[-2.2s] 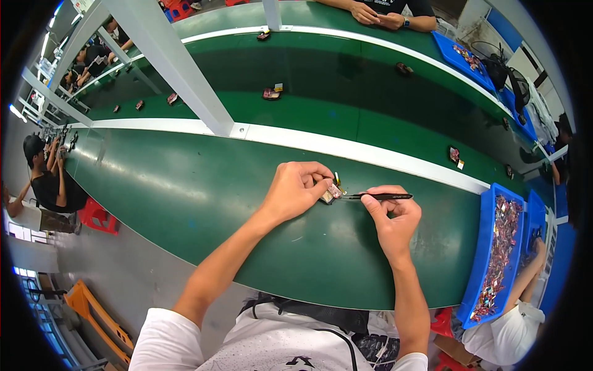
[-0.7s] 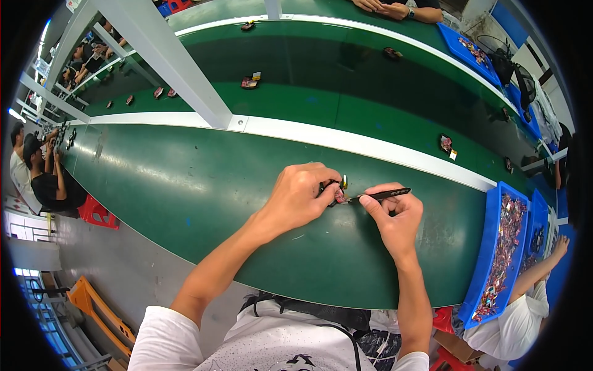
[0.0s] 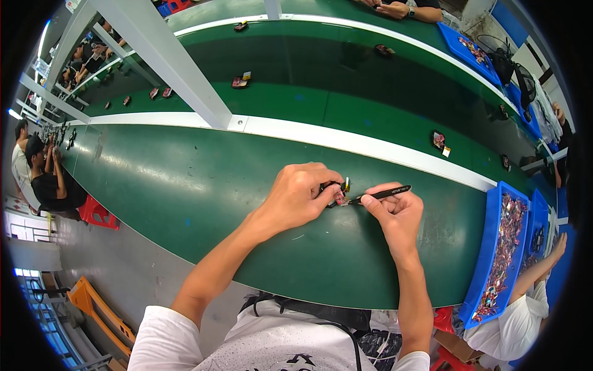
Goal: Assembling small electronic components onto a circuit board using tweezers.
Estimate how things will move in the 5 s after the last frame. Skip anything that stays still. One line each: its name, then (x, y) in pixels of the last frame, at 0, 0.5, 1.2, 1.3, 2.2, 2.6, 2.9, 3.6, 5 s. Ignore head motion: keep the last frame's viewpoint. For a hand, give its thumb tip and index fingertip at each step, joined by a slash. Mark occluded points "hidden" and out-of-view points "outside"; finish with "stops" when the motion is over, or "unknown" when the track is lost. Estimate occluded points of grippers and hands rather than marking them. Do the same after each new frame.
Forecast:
black tweezers: (380, 194) (381, 193) (385, 193) (386, 193) (392, 197) (392, 200) (392, 199) (393, 197) (397, 202)
black casing with circuit board and battery: (337, 195) (338, 194) (339, 195) (343, 193) (350, 190) stops
left hand: (335, 188)/(340, 180) (335, 187)/(341, 180) (337, 187)/(340, 179) (340, 188)/(344, 179) (345, 184)/(351, 175) (344, 182)/(350, 172) (343, 185)/(352, 182) (347, 196)/(356, 182) (346, 192)/(357, 179)
right hand: (366, 196)/(369, 192) (368, 196)/(371, 192) (374, 194)/(374, 192) (376, 193)/(376, 190) (379, 199)/(382, 193) (375, 201)/(380, 195) (377, 199)/(381, 194) stops

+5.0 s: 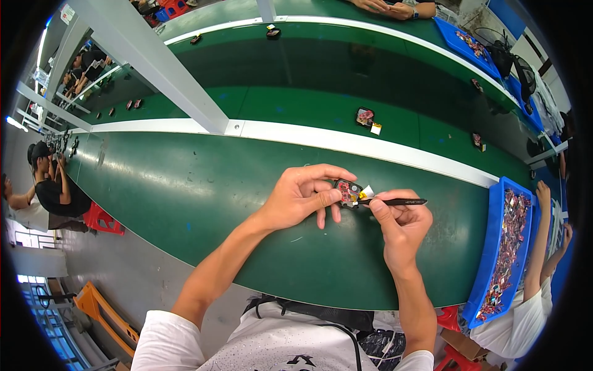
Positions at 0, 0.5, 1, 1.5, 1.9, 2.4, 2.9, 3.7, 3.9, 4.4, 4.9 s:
black tweezers: (393, 201) (392, 205) (388, 213) (384, 214) (381, 213) (377, 221) (371, 219) (387, 195) (378, 192) (374, 196) (375, 197)
black casing with circuit board and battery: (348, 193) (351, 195) (348, 193) (344, 192) (340, 191) (338, 191) (336, 192) (343, 140) (340, 113) (299, 103) (299, 103)
black casing with circuit board and battery: (365, 117) (365, 117) (365, 117) (365, 117) (365, 117) (365, 117) (365, 117) (365, 117) (365, 117) (365, 117) (270, 111)
left hand: (340, 193)/(352, 179) (341, 186)/(355, 177) (340, 186)/(354, 176) (340, 189)/(352, 177) (341, 189)/(350, 176) (341, 190)/(349, 179) (343, 194)/(346, 181) (357, 131)/(355, 131) (354, 105)/(346, 100) (293, 99)/(290, 98) (282, 100)/(267, 104)
right hand: (375, 201)/(380, 195) (372, 202)/(378, 199) (366, 207)/(373, 204) (363, 208)/(370, 206) (361, 208)/(368, 204) (354, 210)/(357, 209) (351, 209)/(354, 209) (370, 192)/(377, 188) (364, 189)/(371, 184) (358, 193)/(366, 188) unknown

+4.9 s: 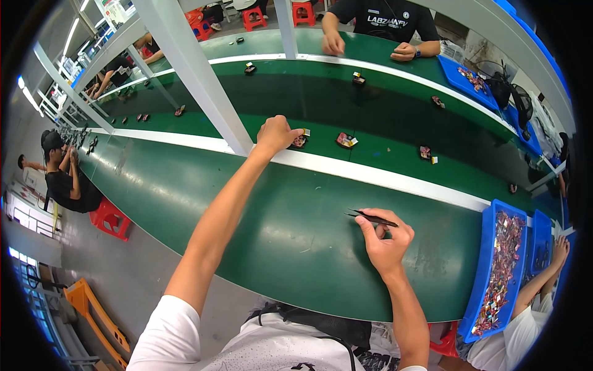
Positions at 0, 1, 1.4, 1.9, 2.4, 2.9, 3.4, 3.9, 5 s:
black tweezers: (378, 218) (380, 220) (375, 222) (377, 219) (379, 219) (382, 221) (380, 231) stops
black casing with circuit board and battery: (299, 140) (330, 210) (334, 212) (335, 212) (338, 208) (345, 205) (344, 203) (342, 203) (340, 201)
left hand: (301, 133)/(288, 135) (335, 204)/(332, 204) (341, 213)/(337, 210) (342, 216)/(341, 212) (345, 219)/(344, 211) (344, 211)/(349, 209) stops

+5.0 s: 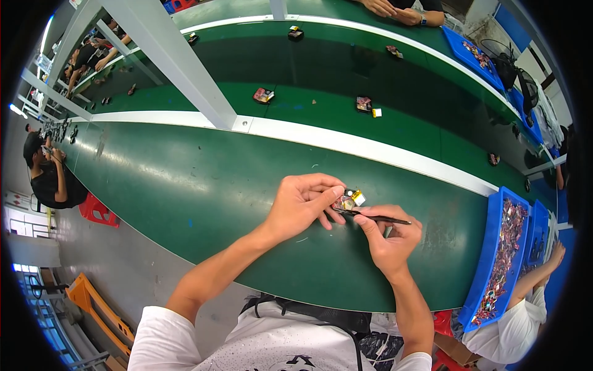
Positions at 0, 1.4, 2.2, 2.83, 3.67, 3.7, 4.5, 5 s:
black tweezers: (378, 218) (377, 207) (386, 201) (384, 200) (391, 199) (391, 199) (390, 215) (389, 214)
black casing with circuit board and battery: (344, 201) (296, 95) stops
black casing with circuit board and battery: (364, 104) (343, 101) (344, 185) (350, 193) (351, 196) (351, 196) (357, 198) (356, 196)
left hand: (340, 189)/(346, 188) (344, 96)/(340, 90) (343, 171)/(339, 169) (348, 182)/(346, 178) (349, 187)/(351, 180) (349, 188)/(352, 181) (348, 185)/(358, 182) (350, 190)/(358, 181)
right hand: (359, 213)/(366, 209) (363, 202)/(371, 198) (371, 200)/(375, 195) (370, 198)/(375, 194) (372, 200)/(377, 195) (373, 200)/(378, 194) (368, 208)/(375, 206) (370, 207)/(375, 207)

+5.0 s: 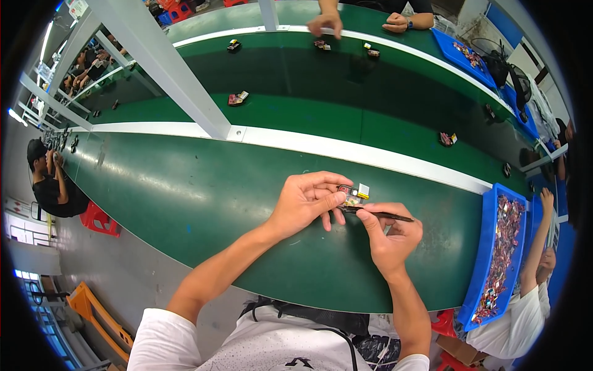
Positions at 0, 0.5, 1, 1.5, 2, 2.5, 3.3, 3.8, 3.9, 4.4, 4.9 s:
black tweezers: (381, 214) (379, 213) (366, 227) (368, 226) (362, 223) (360, 211) (359, 213) (381, 199) (383, 198) (374, 202) (381, 200)
black casing with circuit board and battery: (348, 198) (344, 195) (342, 199) (344, 197) (343, 201) (305, 108) (280, 106) stops
black casing with circuit board and battery: (447, 139) (447, 139) (447, 139) (447, 139) (447, 139) (447, 139) (423, 129) (348, 195) (340, 202) stops
left hand: (342, 193)/(350, 184) (338, 189)/(346, 180) (339, 195)/(343, 187) (338, 189)/(343, 184) (341, 194)/(342, 189) (295, 101)/(292, 99) (397, 118)/(385, 118) (336, 178)/(330, 178) (336, 186)/(330, 186) (334, 189)/(328, 189) (338, 189)/(341, 184)
right hand: (362, 208)/(367, 208) (360, 209)/(366, 203) (349, 216)/(350, 217) (350, 214)/(352, 215) (349, 215)/(349, 216) (350, 204)/(356, 203) (350, 209)/(357, 208) (364, 198)/(369, 196) (367, 195)/(372, 193) (359, 202)/(364, 199) (366, 200)/(368, 196)

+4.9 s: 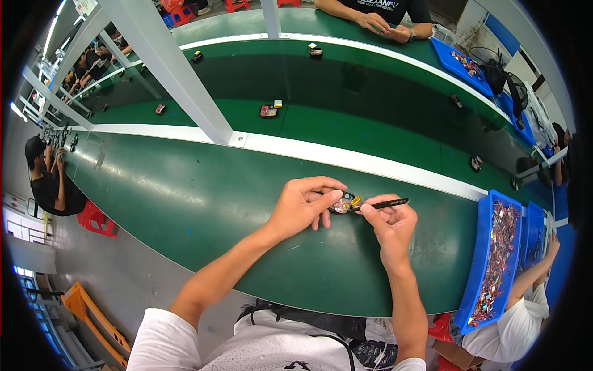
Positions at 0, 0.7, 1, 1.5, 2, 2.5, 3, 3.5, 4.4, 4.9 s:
black tweezers: (380, 205) (376, 219) (375, 220) (377, 212) (373, 219) (365, 231) (383, 210) (382, 207) (394, 205) (377, 204)
black casing with circuit board and battery: (342, 203) (348, 203) (347, 202) (347, 201) (347, 200) (343, 205) (344, 139) (313, 118) stops
left hand: (338, 194)/(341, 190) (338, 191)/(349, 190) (337, 192)/(348, 188) (340, 197)/(347, 189) (339, 196)/(347, 187) (339, 203)/(343, 195) (342, 137)/(340, 133) (363, 135)/(363, 130) (366, 204)/(374, 193) (360, 203)/(368, 194)
right hand: (365, 206)/(368, 202) (358, 212)/(363, 210) (357, 213)/(362, 212) (360, 209)/(365, 206) (356, 214)/(362, 210) (348, 221)/(351, 222) (367, 205)/(374, 204) (370, 203)/(374, 198) (378, 202)/(383, 197) (370, 204)/(374, 203)

